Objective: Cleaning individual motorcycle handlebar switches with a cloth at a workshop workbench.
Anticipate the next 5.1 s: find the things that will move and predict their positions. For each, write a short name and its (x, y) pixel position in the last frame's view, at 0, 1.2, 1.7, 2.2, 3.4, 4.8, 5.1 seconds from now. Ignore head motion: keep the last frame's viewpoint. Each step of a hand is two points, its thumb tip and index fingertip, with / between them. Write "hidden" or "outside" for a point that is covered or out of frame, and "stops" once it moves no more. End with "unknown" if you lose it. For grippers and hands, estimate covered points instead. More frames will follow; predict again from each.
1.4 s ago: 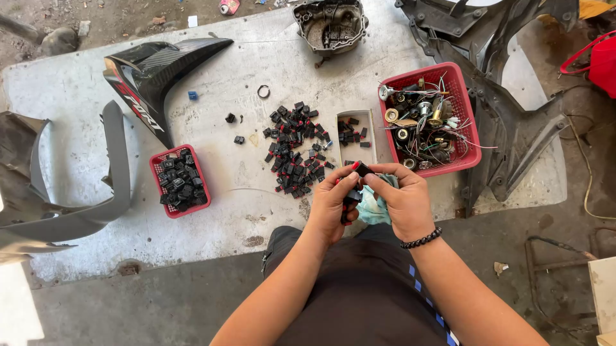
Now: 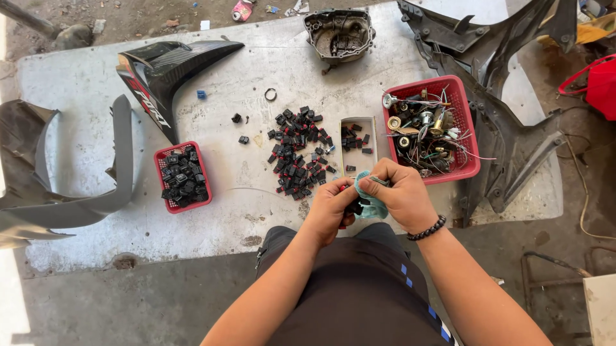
light blue cloth: (372, 200) (370, 208) (358, 207) (359, 209) (364, 199) (370, 205) (361, 206)
first handful of black switches: (350, 208) (347, 201) (341, 206) (339, 184) (341, 186) (343, 187) (349, 196)
black switch with red button: (360, 191) (371, 157) (362, 148) stops
black switch with red button: hidden hidden (344, 190) (357, 169) (360, 180) (347, 164) (347, 164)
left hand: (361, 183)/(361, 192) (350, 179)/(355, 190) (335, 162)/(350, 185) (353, 172)/(355, 176) (360, 181)/(360, 186) (358, 180)/(354, 191) (346, 170)/(357, 184)
right hand: (362, 180)/(369, 188) (385, 166)/(382, 170) (347, 192)/(347, 186) (365, 170)/(361, 172) (370, 167)/(366, 165) (379, 166)/(382, 165) (354, 185)/(356, 174)

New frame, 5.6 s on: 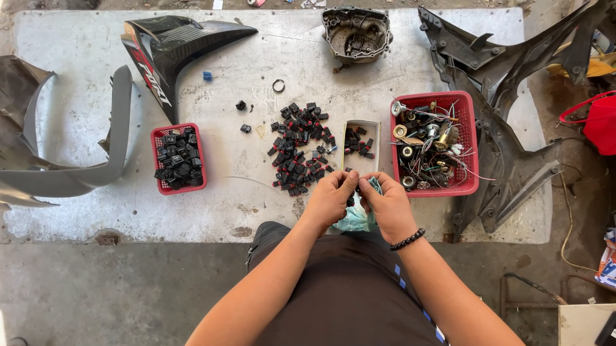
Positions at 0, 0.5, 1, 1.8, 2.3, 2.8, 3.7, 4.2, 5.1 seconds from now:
light blue cloth: (358, 215) (373, 202) (374, 199) (368, 209) (368, 212) (367, 218) (364, 212) (363, 213) (373, 196)
first handful of black switches: (349, 201) hidden hidden (352, 213) (352, 210) (349, 209) (344, 207) (345, 212) hidden
black switch with red button: (358, 188) (363, 183) (366, 185) (365, 191) (366, 187) (372, 189) hidden hidden hidden
black switch with red button: hidden hidden hidden hidden hidden hidden hidden (352, 191) (367, 177)
left hand: (351, 171)/(356, 185) (366, 188)/(368, 192) (366, 189)/(359, 205) (361, 187)/(357, 205) (363, 184)/(360, 201) (367, 191)/(360, 207) (349, 169)/(356, 188) (342, 164)/(362, 186) (372, 184)/(372, 186)
right hand: (362, 179)/(360, 181) (379, 173)/(367, 160) (373, 168)/(377, 159) (366, 188)/(366, 183) (372, 181)/(366, 177) (380, 183)/(375, 184) (364, 185)/(364, 182) (349, 193)/(348, 180) (375, 170)/(385, 147)

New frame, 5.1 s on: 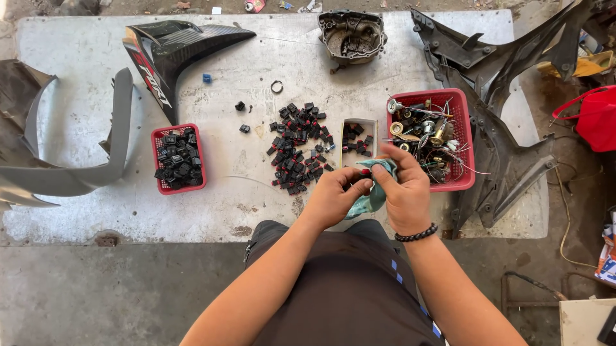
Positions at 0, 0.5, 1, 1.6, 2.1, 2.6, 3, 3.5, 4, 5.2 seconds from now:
light blue cloth: (372, 192) (369, 194) (368, 198) (367, 203) (367, 208) (369, 203) (358, 209) (371, 202) (362, 200) (369, 191)
black switch with red button: hidden hidden hidden hidden hidden hidden (348, 186) (368, 176) stops
left hand: (371, 181)/(370, 183) (354, 169)/(358, 194) (361, 172)/(362, 196) (367, 182)/(362, 177) (369, 187)/(367, 177) (343, 163)/(356, 168) (341, 157)/(357, 153) (362, 177)/(363, 175) (360, 171)/(358, 176) (355, 167)/(362, 180)
right hand: (373, 167)/(382, 145) (366, 160)/(366, 156) (371, 166)/(371, 166) (366, 170)/(365, 165) (368, 175)/(369, 171) (385, 172)/(384, 167) (345, 193)/(349, 182) (395, 167)/(394, 161) (364, 179)/(368, 176) (374, 167)/(368, 165)

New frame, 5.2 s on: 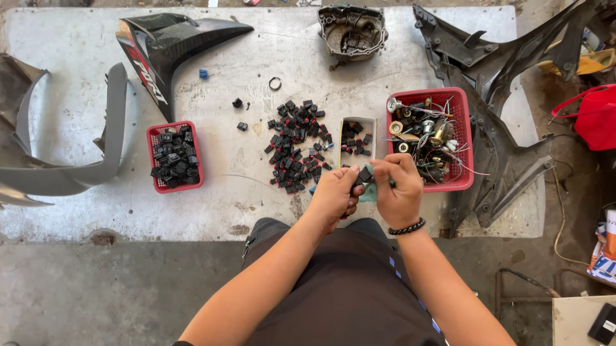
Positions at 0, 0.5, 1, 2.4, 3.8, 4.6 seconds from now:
light blue cloth: (370, 189) (374, 198) (368, 197) (366, 201) (365, 202) (338, 183)
black switch with red button: (364, 176) (363, 168) (362, 150) stops
left hand: (355, 165)/(362, 178) (364, 169)/(364, 162) (347, 163)/(346, 148) (366, 171)/(367, 174) (372, 178)/(348, 156) (329, 169)/(325, 166)
right hand: (374, 165)/(368, 162) (381, 162)/(379, 164) (374, 171)/(373, 170) (372, 172)/(380, 166) (381, 169)/(378, 167) (338, 162)/(336, 164)

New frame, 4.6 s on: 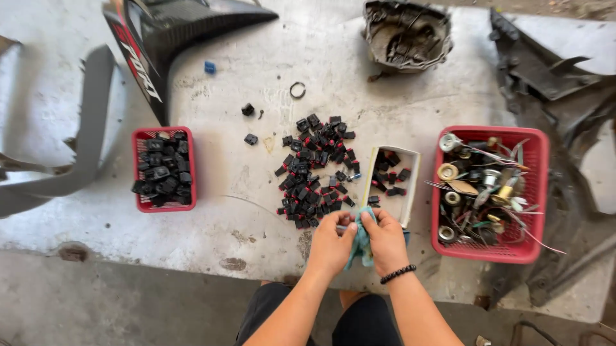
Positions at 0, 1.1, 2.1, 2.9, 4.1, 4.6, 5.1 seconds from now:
light blue cloth: (362, 240) (344, 232) (407, 285) (420, 315) (414, 310) (408, 307) (415, 294)
second handful of black switches: (327, 165) (334, 154) (390, 245) (374, 269) (378, 294) (368, 286) (382, 270)
black switch with red button: hidden hidden (426, 248) (399, 252) (408, 283) (399, 276) (414, 260)
left hand: (353, 224)/(349, 215) (334, 157)/(333, 151) (384, 215)/(396, 222) (397, 256)/(395, 248) (408, 292)/(401, 294) (400, 286)/(395, 285) (413, 269)/(409, 267)
right hand: (365, 213)/(362, 214) (340, 157)/(335, 157) (459, 240)/(428, 245) (478, 277)/(441, 270) (418, 289)/(415, 277) (411, 280)/(410, 267) (420, 279)/(424, 248)

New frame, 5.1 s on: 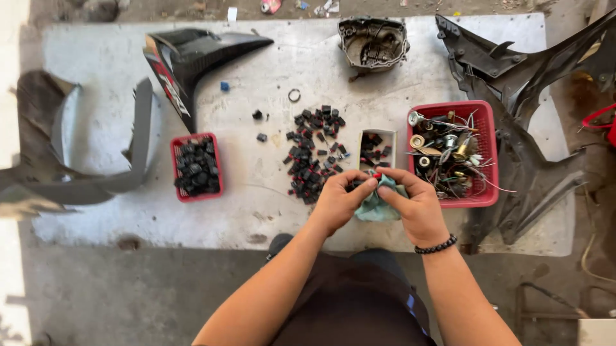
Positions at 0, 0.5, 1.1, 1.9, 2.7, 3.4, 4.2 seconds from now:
light blue cloth: (379, 202) (416, 191) (382, 186) (392, 196) (424, 201) (414, 205) (417, 209)
second handful of black switches: (352, 185) (386, 178) (353, 175) (353, 182) (390, 196) (379, 192) (389, 192)
black switch with red button: (375, 179) (410, 166) (379, 164) (381, 180) (417, 188) (411, 169) (411, 169)
left hand: (374, 182)/(373, 184) (407, 170)/(407, 171) (374, 170)/(376, 171) (372, 179)/(375, 181) (411, 193)/(410, 195) (400, 185)/(396, 192) (417, 199)/(408, 180)
right hand: (380, 190)/(381, 169) (410, 177)/(409, 156) (377, 174)/(378, 158) (395, 178)/(402, 168) (424, 176)/(423, 182) (429, 177)/(426, 179) (419, 187)/(417, 182)

